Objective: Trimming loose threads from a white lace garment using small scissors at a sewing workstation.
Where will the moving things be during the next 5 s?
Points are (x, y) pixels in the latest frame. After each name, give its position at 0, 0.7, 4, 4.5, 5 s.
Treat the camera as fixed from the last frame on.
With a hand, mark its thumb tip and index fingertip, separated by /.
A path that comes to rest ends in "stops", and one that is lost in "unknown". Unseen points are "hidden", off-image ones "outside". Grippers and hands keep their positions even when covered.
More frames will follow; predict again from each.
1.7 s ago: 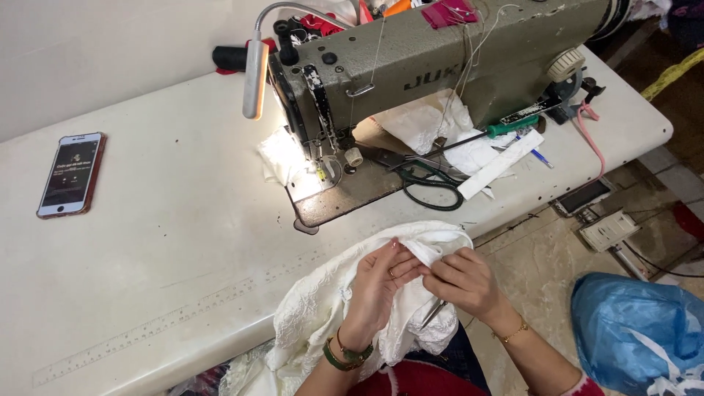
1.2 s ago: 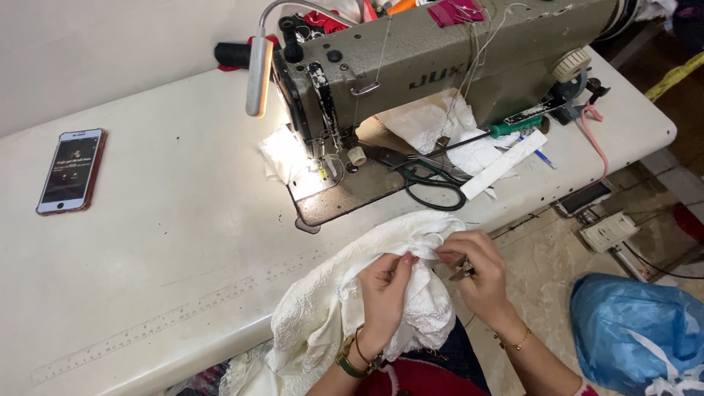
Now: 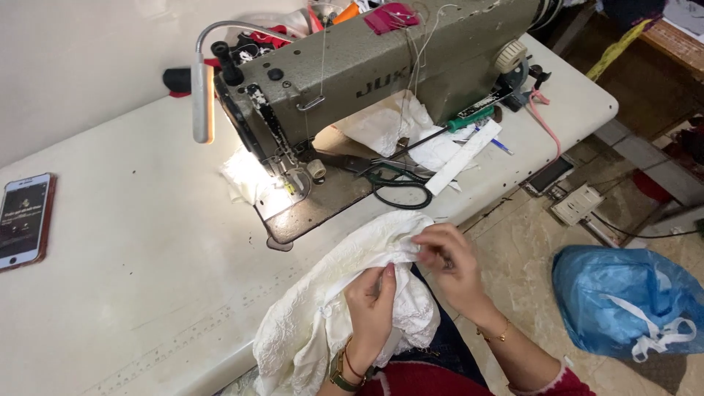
white lace garment: (343, 299) (332, 305) (462, 259) (424, 270) (390, 280)
left hand: (390, 267)/(392, 291) (391, 267)/(392, 256) unknown
right hand: (412, 256)/(406, 242) (411, 250)/(412, 251) (485, 311)/(483, 310) unknown

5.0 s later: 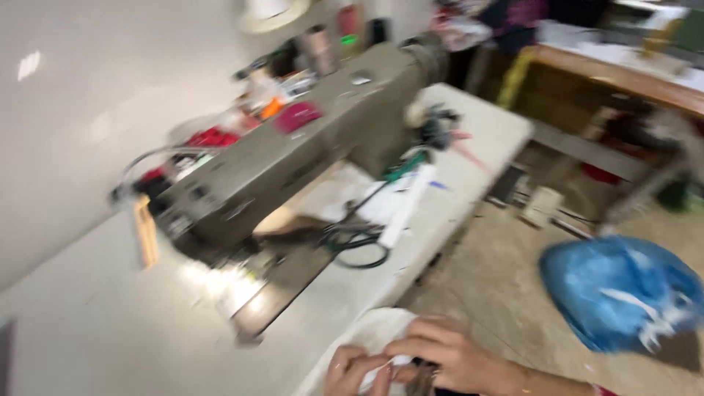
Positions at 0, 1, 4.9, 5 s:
white lace garment: (368, 341) outside outside outside
left hand: (395, 358)/(394, 356) (368, 383)/(366, 378) unknown
right hand: (403, 365)/(398, 348) (390, 315)/(386, 316) (347, 314)/(338, 314) (341, 317)/(338, 315)

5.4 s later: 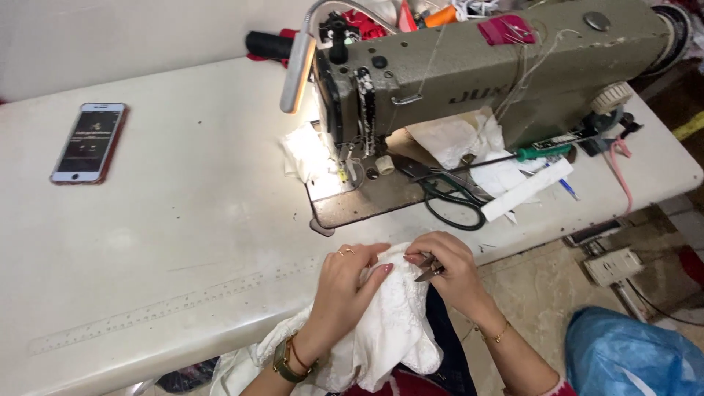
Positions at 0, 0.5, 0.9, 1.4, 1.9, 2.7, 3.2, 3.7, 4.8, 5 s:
white lace garment: (368, 324) (374, 329) (375, 333) (372, 338) (374, 338) (373, 339) (379, 342) (387, 343) stops
small metal thread snips: (430, 270) (429, 272) (445, 292) (439, 303) (445, 301) (446, 294) (470, 268) (485, 278) (449, 280) (449, 282)
left hand: (387, 266)/(387, 246) (394, 279)/(389, 265) (396, 282)/(393, 261) (397, 279)/(402, 275) (403, 279)/(406, 271) (409, 281)/(413, 273) (412, 284)/(415, 288) (424, 286)/(424, 258) (438, 267)/(445, 273) (432, 266)/(438, 273)
right hand: (410, 258)/(410, 255) (405, 254)/(406, 252) (417, 273)/(418, 249) (422, 270)/(419, 275) (420, 272)/(416, 270) (429, 271)/(426, 269) (443, 282)/(444, 284) (462, 269)/(456, 272) (457, 274)/(460, 282) (456, 271)/(457, 278)

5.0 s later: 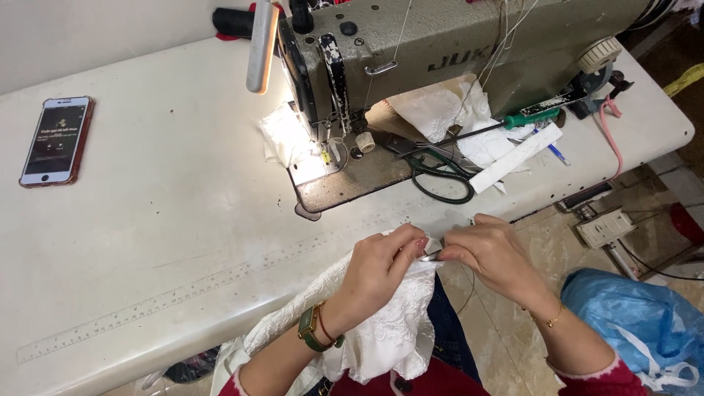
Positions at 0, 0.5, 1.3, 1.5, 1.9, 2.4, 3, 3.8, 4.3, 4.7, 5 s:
small metal thread snips: (436, 254) (454, 252) (445, 254) (437, 262) (426, 264) (439, 283) (424, 279) (412, 296) (452, 251) stops
left hand: (415, 241)/(423, 247) (421, 273)/(430, 260) (399, 266)/(394, 276) (401, 262)/(386, 284) (399, 260)/(386, 284) (397, 277)/(386, 287) (393, 276)/(385, 288) (395, 258)/(386, 272) (395, 258)/(385, 272) (400, 258)/(393, 271) (405, 251)/(397, 263)
right hand: (442, 243)/(444, 250) (432, 262)/(423, 263) (427, 271)/(442, 220) (429, 273)/(428, 239) (422, 272)/(417, 243) (414, 264)/(403, 260) (413, 255)/(408, 257) (406, 256)/(407, 262) (432, 245)/(427, 239) (408, 262)/(402, 249) (416, 253)/(417, 251)

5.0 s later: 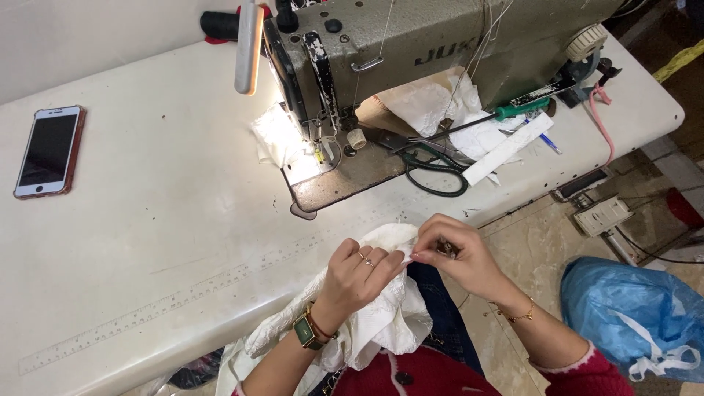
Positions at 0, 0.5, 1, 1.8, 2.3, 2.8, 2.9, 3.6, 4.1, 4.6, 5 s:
small metal thread snips: (445, 249) (454, 243) (465, 235) (441, 257) (452, 236) (435, 251) (433, 253) (436, 242) (461, 228) (432, 238) (439, 236)
left hand: (401, 249)/(394, 261) (405, 257)/(391, 277) (401, 259)/(391, 282) (402, 259)/(393, 284) (383, 239)/(393, 250) (404, 248)/(401, 241) (404, 247)/(401, 241) (399, 247)/(396, 240) (398, 243)/(397, 235) (400, 244)/(398, 235) (400, 264)/(396, 260)
right hand: (413, 250)/(413, 248) (435, 228)/(438, 232) (444, 235)/(448, 220) (428, 262)/(443, 257) (422, 236)/(424, 242) (419, 241)/(404, 236) (416, 241)/(404, 238) (414, 241)/(416, 227) (440, 228)/(438, 215) (423, 244)/(429, 234) (417, 243)/(421, 238)

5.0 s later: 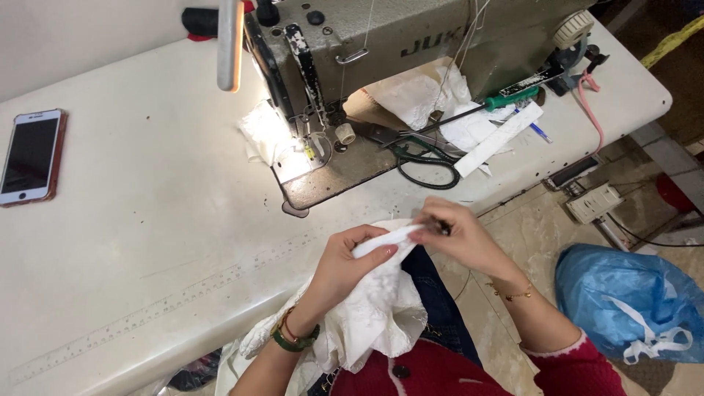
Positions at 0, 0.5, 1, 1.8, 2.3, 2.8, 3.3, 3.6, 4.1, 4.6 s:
white lace garment: (363, 306) (365, 295) (370, 290) (368, 310) (367, 311) (361, 311) (375, 301) (384, 293) (389, 285) (389, 292)
small metal thread snips: (436, 225) (470, 201) (474, 204) (413, 249) (406, 256) (419, 265) (457, 237) (504, 233) (488, 236) (431, 260)
left hand: (397, 254)/(393, 251) (352, 288)/(344, 294) (363, 261)/(362, 253) (379, 271)/(372, 259) (375, 262)/(377, 258) (376, 256)/(379, 260) (374, 276)/(378, 278) (384, 282)/(389, 286) (399, 261)/(400, 255) (402, 261)/(405, 250)
right hand: (414, 233)/(417, 228) (448, 207)/(453, 212) (452, 201)/(448, 194) (398, 261)/(386, 246) (400, 262)/(385, 254) (401, 262)/(386, 260) (441, 238)/(422, 228) (479, 227)/(468, 223) (461, 230)/(450, 218) (436, 256)/(412, 241)

